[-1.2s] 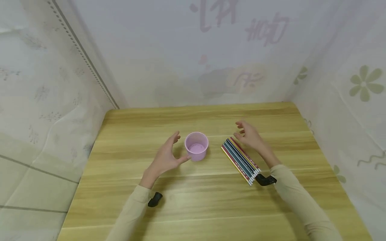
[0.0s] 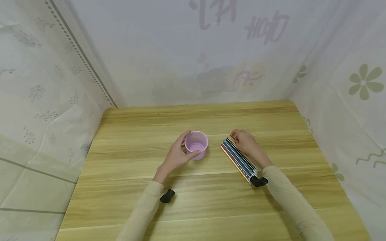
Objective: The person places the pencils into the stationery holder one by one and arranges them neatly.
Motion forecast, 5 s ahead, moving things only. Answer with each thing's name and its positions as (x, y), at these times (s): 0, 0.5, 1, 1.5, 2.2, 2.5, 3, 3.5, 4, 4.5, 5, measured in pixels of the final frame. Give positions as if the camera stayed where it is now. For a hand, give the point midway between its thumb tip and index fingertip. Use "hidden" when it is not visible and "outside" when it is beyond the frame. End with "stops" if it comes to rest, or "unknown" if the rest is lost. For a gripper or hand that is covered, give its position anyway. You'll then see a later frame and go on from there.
red pencil: (244, 151) (240, 139) (235, 126) (225, 106) (209, 110) (204, 120) (200, 133) stops
right hand: (230, 138) (227, 129) (223, 109) (223, 89) (210, 94) (203, 104) (199, 118) (197, 124) (204, 123) (214, 125) (223, 130)

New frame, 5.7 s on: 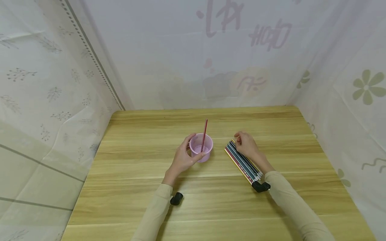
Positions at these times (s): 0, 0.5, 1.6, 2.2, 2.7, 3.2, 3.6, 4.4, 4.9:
yellow pencil: (247, 157) (247, 155) (231, 117) (214, 114) (209, 126) (207, 136) stops
right hand: (233, 141) (234, 139) (229, 97) (217, 95) (211, 109) (206, 120) (206, 121) (219, 125) (227, 130)

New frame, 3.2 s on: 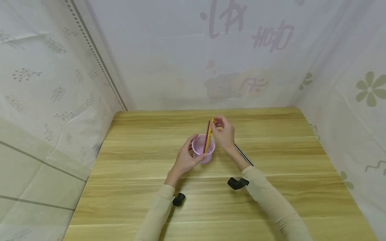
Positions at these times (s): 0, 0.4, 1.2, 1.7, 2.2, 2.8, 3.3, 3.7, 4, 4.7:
dark striped pencil: hidden hidden hidden hidden (248, 159) (250, 158) (250, 152) (244, 137) (237, 128) (217, 118)
right hand: (209, 121) (208, 122) (221, 127) (229, 132) (232, 140) (236, 143) (235, 138) (232, 121) (231, 109) (219, 99)

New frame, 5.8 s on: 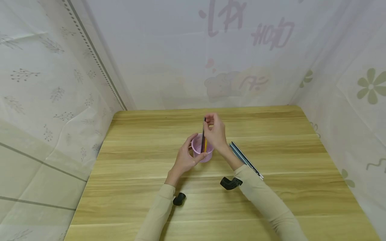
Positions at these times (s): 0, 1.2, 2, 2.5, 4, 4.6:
dark pencil: hidden hidden (248, 159) (248, 159) (239, 138) (228, 121)
right hand: (201, 120) (221, 124) (232, 134) (233, 140) (227, 121) (223, 101)

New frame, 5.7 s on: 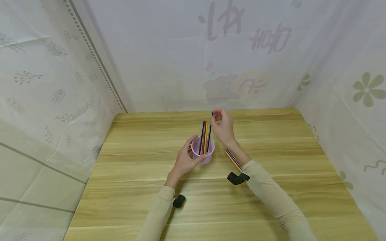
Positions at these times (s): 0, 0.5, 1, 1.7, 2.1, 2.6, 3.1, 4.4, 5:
dark striped pencil: hidden hidden hidden (246, 163) (246, 163) (247, 163) (247, 161) (227, 134) (209, 125)
right hand: (208, 115) (206, 122) (213, 125) (227, 137) (231, 144) (233, 148) (232, 146) (215, 118) (208, 106)

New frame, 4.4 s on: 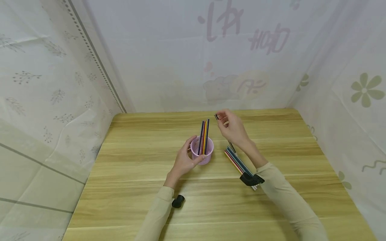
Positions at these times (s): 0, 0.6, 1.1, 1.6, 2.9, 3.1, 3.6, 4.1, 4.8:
dark striped pencil: (226, 135) (208, 125) (204, 136) (202, 138) stops
teal green pencil: (243, 164) (243, 164) (243, 164) (243, 164) (243, 164) (243, 164) (243, 164) (245, 163) (242, 154)
right hand: (214, 118) (207, 106) (202, 119) (202, 125) (225, 135) (227, 139) (229, 146) (231, 149) (227, 139)

